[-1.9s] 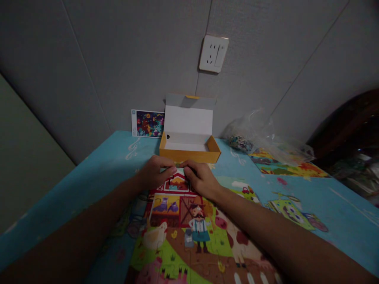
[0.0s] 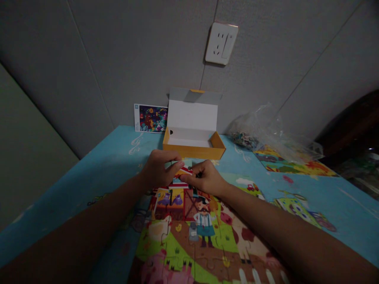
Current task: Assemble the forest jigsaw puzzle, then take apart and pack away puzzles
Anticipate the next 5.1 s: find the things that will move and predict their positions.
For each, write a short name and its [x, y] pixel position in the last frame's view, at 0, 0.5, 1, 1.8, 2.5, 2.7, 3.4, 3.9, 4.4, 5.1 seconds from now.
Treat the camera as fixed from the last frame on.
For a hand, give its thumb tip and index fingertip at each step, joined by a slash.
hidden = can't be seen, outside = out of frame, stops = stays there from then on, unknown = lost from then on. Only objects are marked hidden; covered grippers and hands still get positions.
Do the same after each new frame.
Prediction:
barn roof puzzle pieces: [182, 170] [180, 169] [178, 162] [191, 167] [188, 155] [203, 141] [196, 144] stops
red barn door puzzle pieces: [170, 198] [170, 198] [170, 198] [170, 198] [170, 198] [170, 198] [170, 198] [167, 196] [163, 206] [176, 175]
left hand: [182, 162]/[178, 169] [179, 157]/[175, 165] [173, 145]/[172, 152] [198, 175]/[192, 174] [187, 153]/[186, 149] [182, 150]/[182, 146] [167, 143]/[170, 148] [169, 144]/[172, 149] [171, 144]/[173, 151] [172, 144]/[175, 151]
right hand: [180, 177]/[198, 186] [183, 181]/[193, 192] [188, 172]/[191, 185] [198, 148]/[196, 153] [192, 157]/[190, 143] [205, 145]/[206, 135] [162, 211]/[159, 182] [165, 215]/[161, 180] [154, 225]/[168, 200] [173, 178]/[180, 169]

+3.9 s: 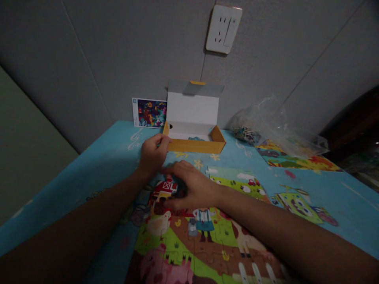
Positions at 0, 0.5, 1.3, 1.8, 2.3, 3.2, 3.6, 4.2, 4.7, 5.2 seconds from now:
farm jigsaw puzzle: [205, 226] [205, 226] [205, 226] [205, 226] [205, 226] [205, 226] [207, 219] [200, 204] [192, 231] [192, 231]
red barn door puzzle pieces: [166, 192] [161, 202] [174, 171] [180, 150] [187, 150] [196, 132] stops
green and cow-face puzzle pieces: hidden hidden hidden hidden hidden [220, 186] [216, 184] [202, 178] stops
left hand: [168, 139]/[171, 144] [170, 139]/[172, 146] [171, 138]/[174, 146] [178, 141]/[175, 146] [185, 145]/[182, 153] [180, 143]/[180, 149] [180, 143]/[179, 149] [180, 146]/[179, 152] [181, 149]/[178, 157] [186, 160]/[184, 163]
right hand: [164, 210]/[160, 176] [153, 220]/[167, 196] [172, 173]/[179, 164] [182, 159]/[184, 149] [186, 153]/[197, 150] [193, 250]/[179, 227] [179, 248]/[167, 229] [157, 251]/[162, 220] [183, 160]/[191, 156] [188, 149]/[197, 161]

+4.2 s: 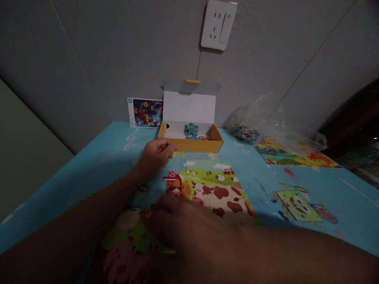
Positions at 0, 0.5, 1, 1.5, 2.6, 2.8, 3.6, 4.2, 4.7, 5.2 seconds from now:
farm jigsaw puzzle: [195, 205] [185, 234] stops
green and cow-face puzzle pieces: [198, 178] [195, 181] [197, 179] [193, 177] [192, 172] [191, 170] [190, 169] [181, 145] [179, 153] [176, 152]
left hand: [176, 146]/[175, 152] [177, 149]/[174, 157] [182, 159]/[181, 163] [193, 172]/[181, 175] [185, 157]/[182, 162] [184, 155]/[182, 159] [195, 163]/[192, 156] [176, 142]/[172, 131] [174, 146]/[177, 136] unknown
right hand: [151, 255]/[157, 222] [180, 159]/[188, 156] [184, 148]/[195, 161] [190, 147]/[196, 162] [190, 143]/[201, 161] [192, 142]/[200, 158] [192, 146]/[188, 142] [179, 155]/[185, 150] [180, 160]/[187, 168] [175, 194]/[179, 172]

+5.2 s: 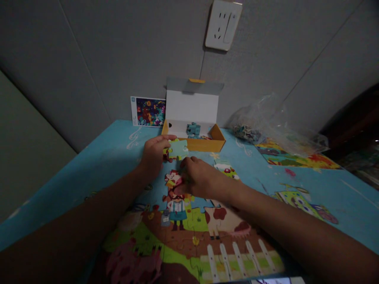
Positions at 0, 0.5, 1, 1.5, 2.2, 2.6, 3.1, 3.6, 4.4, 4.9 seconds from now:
farm jigsaw puzzle: [189, 234] [189, 234] [189, 234] [189, 234] [189, 234] [189, 234] [189, 234] [189, 234] [181, 243] [191, 198]
green and cow-face puzzle pieces: [179, 151] [176, 150] [178, 156] [187, 148] [202, 131] [200, 133] [200, 133] [200, 133] hidden hidden
stack of farm puzzle pieces: hidden hidden hidden hidden hidden hidden [208, 187] [206, 212] [176, 222] [184, 179]
right hand: [177, 193]/[182, 171] [183, 202]/[184, 191] [176, 177]/[183, 180] [189, 145]/[191, 143] [205, 133]/[208, 124] [207, 166]/[202, 152] [212, 200]/[211, 184] [211, 217]/[207, 204] [182, 235]/[177, 213] [190, 184]/[190, 183]

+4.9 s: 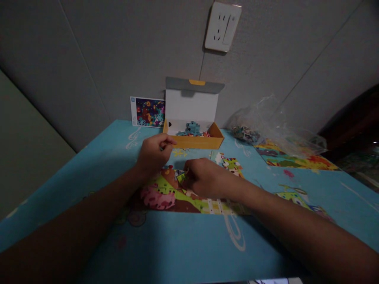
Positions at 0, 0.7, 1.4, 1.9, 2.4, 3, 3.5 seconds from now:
farm jigsaw puzzle: [189, 197] [209, 180] [227, 183] stops
stack of farm puzzle pieces: [182, 179] [180, 170] [170, 179] [165, 180] [161, 180] [158, 192] [157, 195]
left hand: [172, 145]/[175, 144] [171, 136]/[165, 154] [162, 130]/[163, 147] [163, 128]/[165, 147] [153, 121]/[153, 141] [135, 125]/[134, 137] [143, 124]/[142, 138]
right hand: [188, 183]/[188, 183] [179, 165]/[181, 166] [162, 190]/[169, 176] [157, 190]/[170, 174] [156, 193]/[157, 179] [151, 208]/[149, 188] [146, 211]/[148, 196]

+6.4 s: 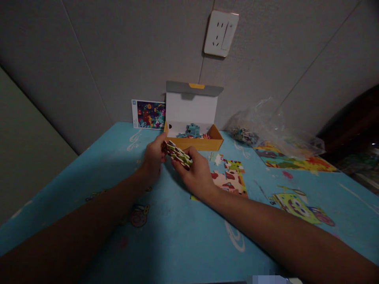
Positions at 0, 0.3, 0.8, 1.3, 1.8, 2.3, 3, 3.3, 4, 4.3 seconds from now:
farm jigsaw puzzle: [227, 181] [227, 181] [227, 181] [227, 181] [227, 181] [218, 185] [208, 189] [208, 192] [211, 191] [218, 188]
stack of farm puzzle pieces: [177, 154] [173, 159] [184, 149] [205, 131] stops
left hand: [167, 134]/[168, 144] [163, 135]/[174, 144] [162, 132]/[179, 135] [187, 151]/[187, 148] [202, 202]/[206, 188] [189, 191]/[202, 178] [193, 199]/[186, 183] [189, 210]/[185, 184] [187, 188]/[188, 180] [191, 171]/[191, 162]
right hand: [174, 161]/[179, 160] [163, 175]/[170, 159] [181, 153]/[182, 155] [213, 126]/[211, 123] [219, 167]/[218, 157] [215, 169]/[217, 160] [201, 186]/[200, 173] [207, 192]/[212, 184] [202, 194]/[197, 186] [218, 177]/[217, 168]

